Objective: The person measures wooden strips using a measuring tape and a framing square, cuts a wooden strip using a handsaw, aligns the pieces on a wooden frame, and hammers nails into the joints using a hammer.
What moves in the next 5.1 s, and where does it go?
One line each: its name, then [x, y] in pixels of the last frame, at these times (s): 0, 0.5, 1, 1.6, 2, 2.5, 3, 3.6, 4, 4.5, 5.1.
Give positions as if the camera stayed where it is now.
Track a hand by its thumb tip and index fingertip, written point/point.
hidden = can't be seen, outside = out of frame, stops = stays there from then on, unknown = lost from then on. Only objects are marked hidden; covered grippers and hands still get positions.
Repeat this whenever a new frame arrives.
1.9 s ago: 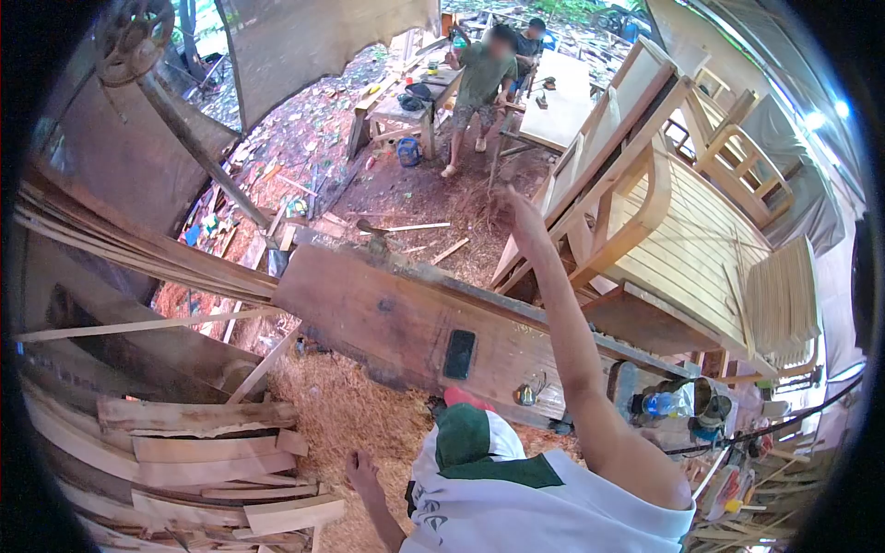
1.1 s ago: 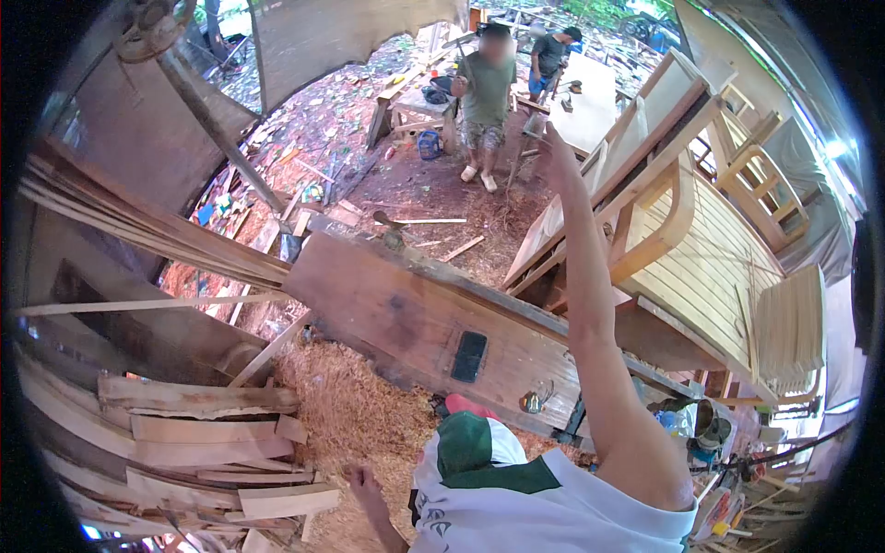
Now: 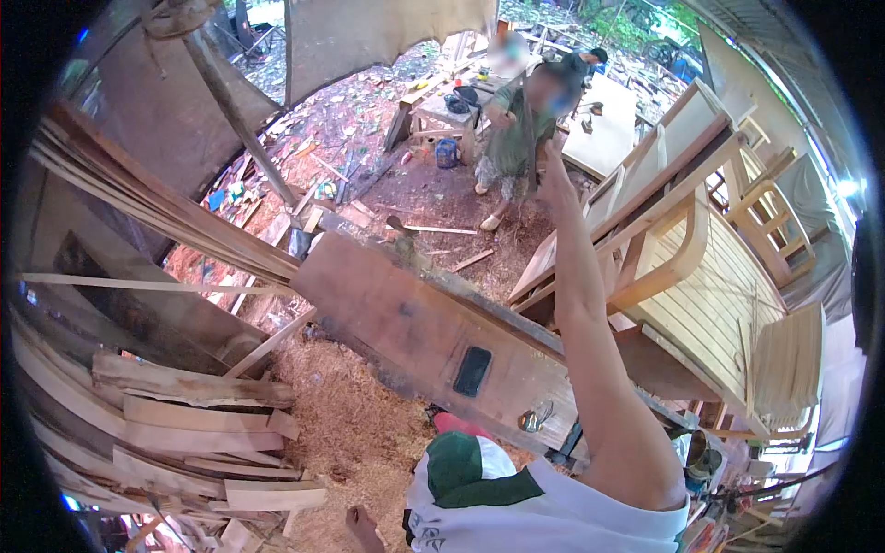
black metal framing square: [531, 138] [527, 183] [427, 412] outside outside outside hidden outside outside outside outside
left hand: [358, 504]/[361, 509] [355, 523]/[357, 526] [349, 536]/[357, 534] outside outside outside unknown
right hand: [552, 139]/[538, 153] [505, 203]/[504, 210] [406, 452]/[408, 440] outside outside unknown

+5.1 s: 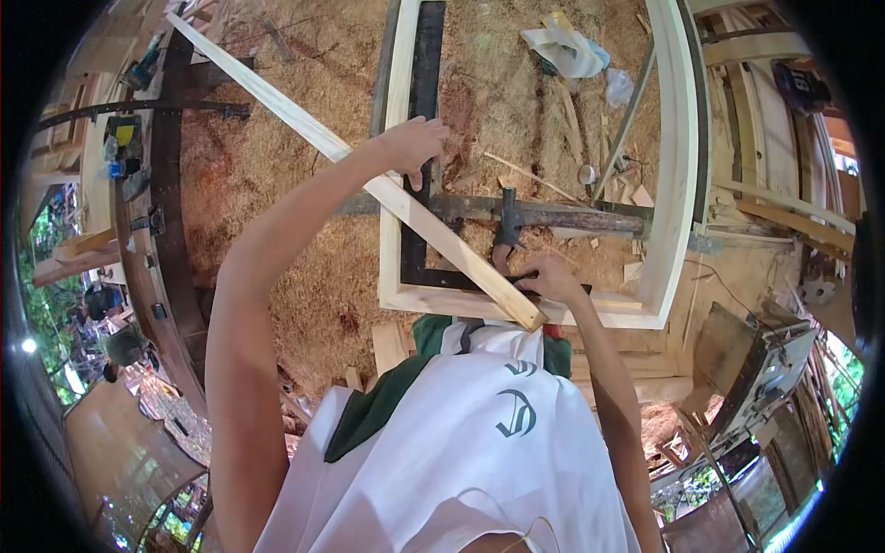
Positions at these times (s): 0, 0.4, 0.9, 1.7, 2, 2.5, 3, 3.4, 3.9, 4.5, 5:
black metal framing square: [420, 169] [421, 172] [420, 187] [432, 158] stops
long pale wooden strip: [339, 152] [339, 152] [339, 152] [339, 152] [342, 152] [334, 150] [356, 113] [331, 148] [326, 154] [328, 153] [324, 141]
left hand: [415, 189]/[427, 164] [415, 193]/[429, 167] [414, 192]/[426, 167] [450, 162]/[451, 125] [353, 118]/[317, 118] [295, 111]/[298, 112] [327, 71]/[332, 74] [299, 105]/[300, 109] [330, 138]/[343, 146] [370, 153]/[377, 179] [366, 154]/[374, 175]
right hand: [519, 287]/[517, 274] [521, 287]/[520, 279] [523, 287]/[522, 282] [537, 275]/[539, 267] [531, 266]/[534, 258] [449, 258]/[459, 229] [462, 245]/[475, 218] [455, 257]/[462, 227] [449, 254]/[459, 225] [446, 254]/[461, 225] [389, 130]/[398, 106]

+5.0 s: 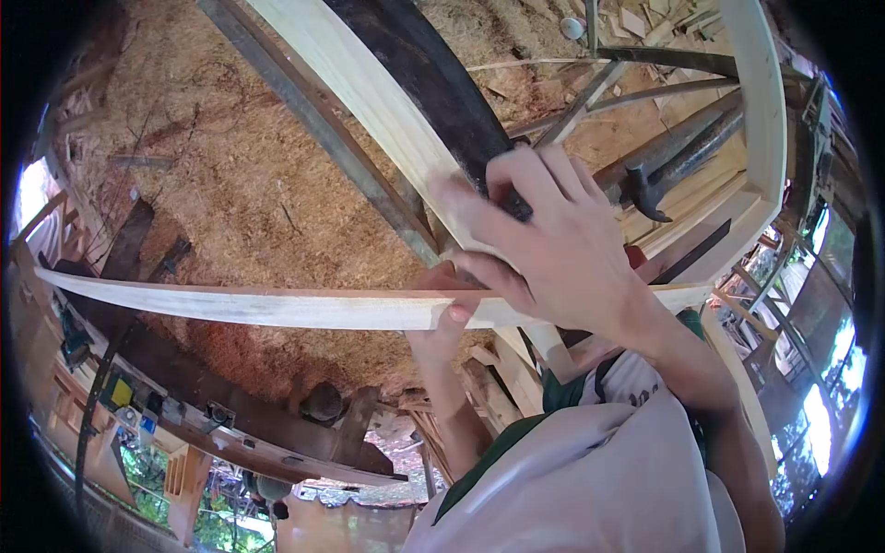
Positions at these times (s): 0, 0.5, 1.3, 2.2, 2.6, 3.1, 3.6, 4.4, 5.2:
long pale wooden strip: [346, 310] [388, 311] [427, 280] [314, 179] [348, 186] [443, 207] [397, 189] [310, 197] [263, 254]
left hand: [460, 309]/[468, 292] [371, 326]/[360, 313] [367, 288]/[351, 264] [413, 190]/[405, 181] [398, 198]/[373, 178] [388, 189]/[374, 175] [495, 309]/[490, 298] [446, 288]/[451, 246] [456, 272]/[466, 261]
right hand: [480, 255]/[459, 199] [622, 323]/[626, 284] [620, 308]/[633, 271] [629, 275]/[646, 243] [628, 281]/[647, 244] [645, 295]/[655, 248] [703, 258]/[699, 236] [615, 294]/[614, 243] [586, 319]/[583, 286]

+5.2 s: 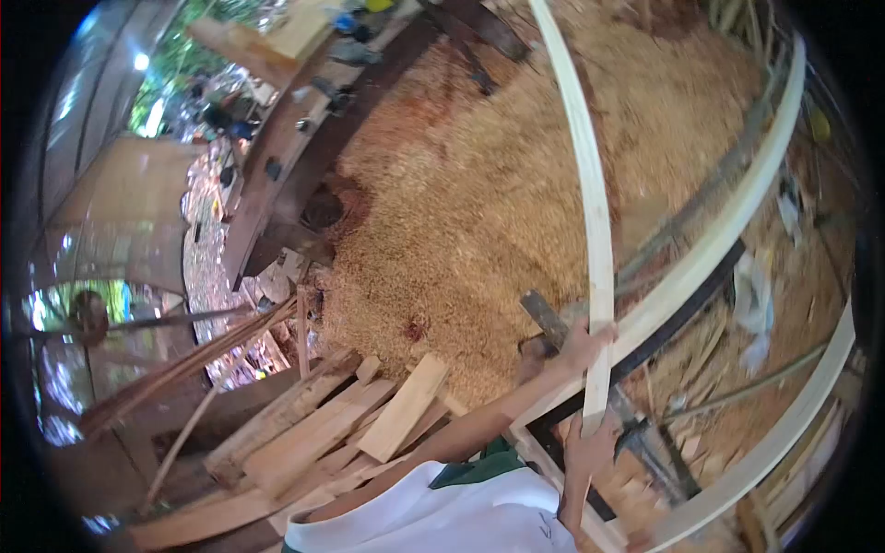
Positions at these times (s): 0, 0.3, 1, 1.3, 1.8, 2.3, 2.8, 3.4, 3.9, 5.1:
long pale wooden strip: [595, 207] [596, 206] [583, 76] [624, 259] stops
yellow and black tape measure: [303, 126] [303, 126] [303, 126] [303, 126] [300, 127] [429, 327] [525, 411] [724, 243] [743, 239] [746, 251]
left hand: [614, 326]/[612, 331] [559, 326]/[565, 326] [315, 172]/[312, 180] [302, 131]/[285, 139] [305, 129]/[300, 132] [404, 325]/[439, 306] [523, 418]/[531, 411] [707, 237]/[716, 246] [734, 240]/[742, 240] [733, 246]/[741, 237]
right hand: [582, 414]/[608, 401] [579, 421]/[607, 414] [572, 407]/[599, 406] [415, 275]/[433, 273] [369, 240]/[380, 240] [415, 322]/[448, 316] [504, 423]/[534, 430] [495, 450]/[494, 447] [502, 437]/[496, 435] [639, 320]/[662, 326]

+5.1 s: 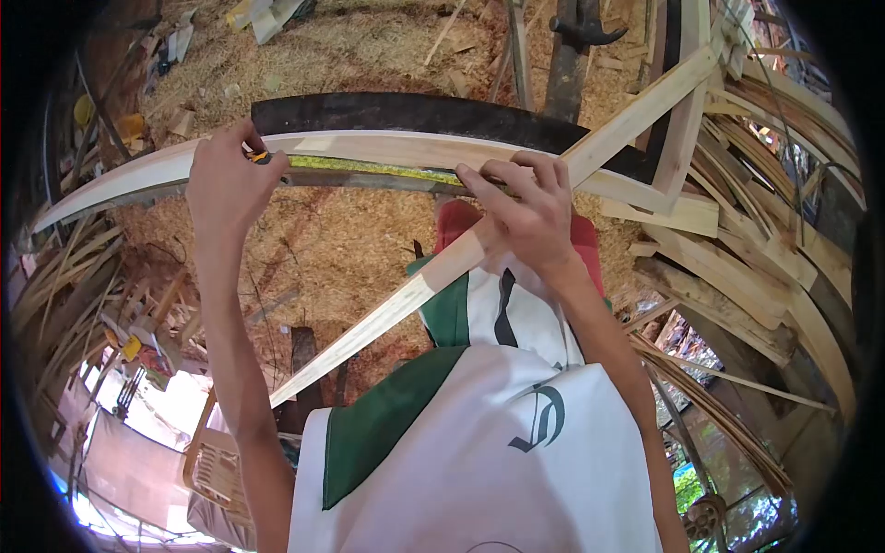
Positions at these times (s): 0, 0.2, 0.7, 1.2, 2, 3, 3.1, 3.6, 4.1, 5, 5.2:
long pale wooden strip: [445, 268] [445, 268] [445, 268] [445, 268] [448, 251] [452, 244] stops
yellow and black tape measure: [257, 156] [256, 155] [333, 232] [602, 206] [714, 97] [628, 251] [626, 250] [370, 225] [276, 172] stops
left hand: [273, 156]/[251, 156] [272, 156]/[250, 154] [364, 220]/[331, 220] [572, 213]/[539, 188] [400, 289]/[405, 273] [644, 246]/[628, 227] [635, 240]/[618, 228] [363, 193]/[357, 199] [262, 143]/[246, 157] stops
right hand: [490, 206]/[471, 169] [476, 197]/[451, 164] [463, 241]/[442, 184] [618, 242]/[609, 153] [712, 128]/[703, 67] [673, 269]/[668, 238] [675, 251]/[675, 214] [682, 210]/[675, 210] [668, 207]/[664, 209] [457, 214]/[440, 171] [461, 207]/[441, 163]

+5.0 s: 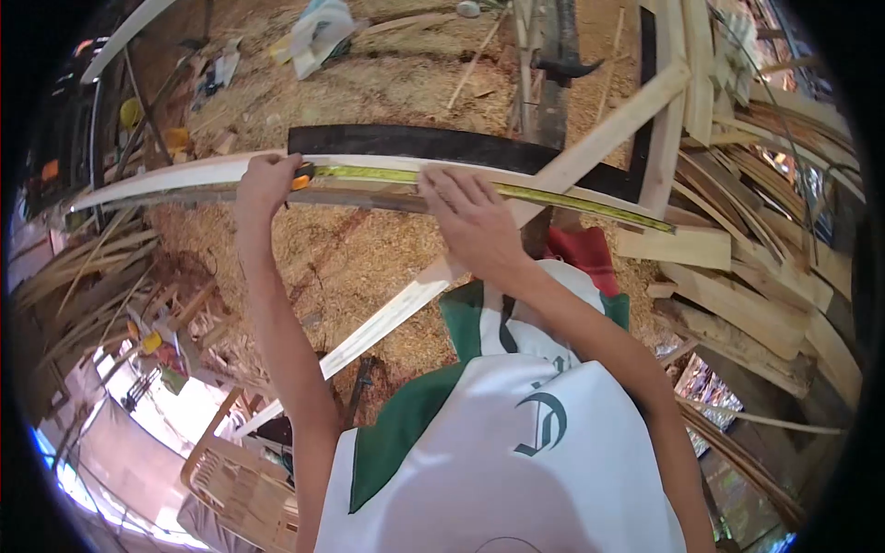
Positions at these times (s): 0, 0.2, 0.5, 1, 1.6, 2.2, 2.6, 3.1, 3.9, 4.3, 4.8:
long pale wooden strip: [442, 272] [442, 272] [442, 272] [442, 272] [442, 272] [442, 272] [442, 272] [442, 272] [442, 272] [442, 272] [461, 267]
yellow and black tape measure: [300, 176] [302, 175] [300, 175] [302, 176] [305, 172] [302, 176] [302, 177] [303, 177] [300, 181] [367, 250] [435, 361]
left hand: [296, 158]/[283, 171] [292, 158]/[278, 173] [292, 158]/[282, 173] [293, 157]/[281, 171] [294, 156]/[288, 171] [296, 163]/[283, 172] [292, 158]/[279, 174] [293, 160]/[281, 178] [294, 161]/[290, 180] [371, 228]/[362, 232] [443, 347]/[444, 330]
right hand: [443, 221]/[428, 184] [447, 216]/[429, 178] [477, 214]/[461, 178] [485, 210]/[466, 180] [631, 206]/[641, 178] [640, 201]/[671, 183] [632, 199]/[672, 179] [634, 198]/[672, 183] [621, 218]/[622, 197] [526, 260]/[518, 235] [518, 235]/[504, 203]

